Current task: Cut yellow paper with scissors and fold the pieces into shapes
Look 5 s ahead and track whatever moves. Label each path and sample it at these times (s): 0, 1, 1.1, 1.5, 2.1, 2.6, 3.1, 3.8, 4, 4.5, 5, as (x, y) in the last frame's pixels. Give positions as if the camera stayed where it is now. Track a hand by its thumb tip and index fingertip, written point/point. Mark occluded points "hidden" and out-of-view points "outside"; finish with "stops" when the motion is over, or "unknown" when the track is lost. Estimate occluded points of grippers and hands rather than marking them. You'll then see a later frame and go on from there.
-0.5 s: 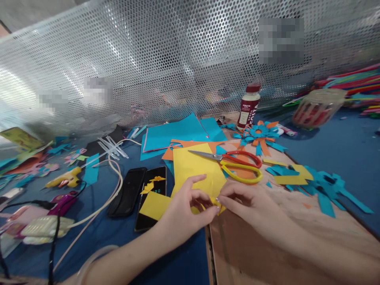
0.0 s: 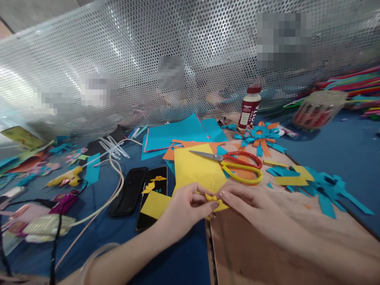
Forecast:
left hand: (220, 203)/(213, 199) (220, 204)/(219, 202) (221, 206)/(218, 202) (221, 207)/(219, 203) (219, 209)/(220, 204) (219, 207)/(216, 199) (216, 199)/(213, 200) (220, 203)/(224, 201) (220, 208)/(226, 203) (217, 208)/(222, 204) (214, 204)/(217, 204)
right hand: (222, 192)/(221, 206) (229, 203)/(224, 205) (227, 204)/(222, 205) (227, 203)/(223, 204) (228, 200)/(224, 199) (226, 199)/(226, 208) (233, 193)/(225, 193) (234, 205)/(221, 200) (232, 207)/(220, 201) (228, 200)/(224, 205) (226, 200)/(223, 205)

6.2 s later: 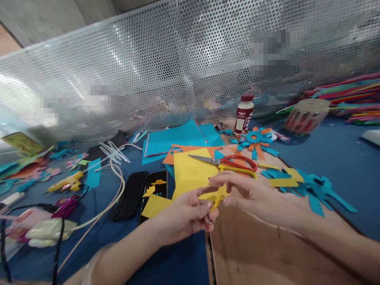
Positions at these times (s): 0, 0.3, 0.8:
small yellow paper cutout: (216, 196) (212, 200) (217, 204)
left hand: (216, 206)/(221, 190) (216, 202)/(222, 201) (219, 206)/(217, 204)
right hand: (222, 196)/(212, 183) (220, 197)/(222, 204) (224, 200)/(225, 206)

